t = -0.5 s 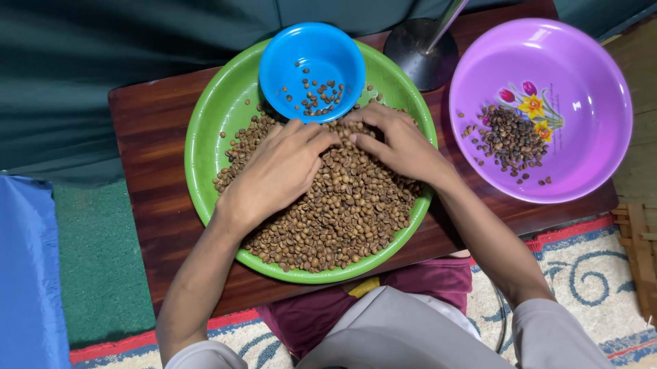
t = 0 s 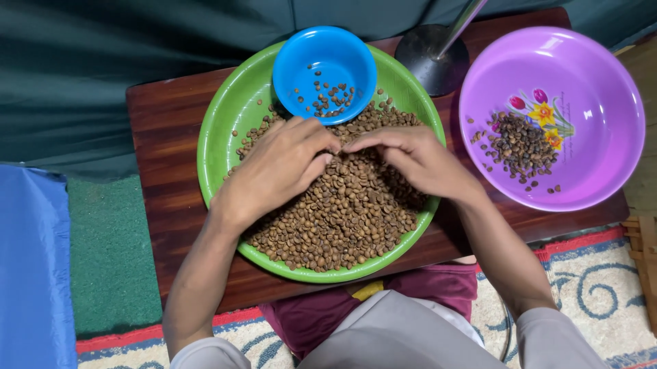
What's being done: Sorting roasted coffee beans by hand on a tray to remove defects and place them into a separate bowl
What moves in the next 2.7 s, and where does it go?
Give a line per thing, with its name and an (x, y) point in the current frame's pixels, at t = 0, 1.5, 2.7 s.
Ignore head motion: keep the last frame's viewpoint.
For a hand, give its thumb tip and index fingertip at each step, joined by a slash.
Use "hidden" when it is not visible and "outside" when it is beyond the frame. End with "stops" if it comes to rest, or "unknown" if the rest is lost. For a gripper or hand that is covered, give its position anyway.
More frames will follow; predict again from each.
left hand: (329, 154)/(337, 152) (356, 149)/(368, 148) (350, 157)/(364, 157)
right hand: (389, 146)/(348, 145) (388, 150)/(382, 139) (383, 156)/(371, 151)

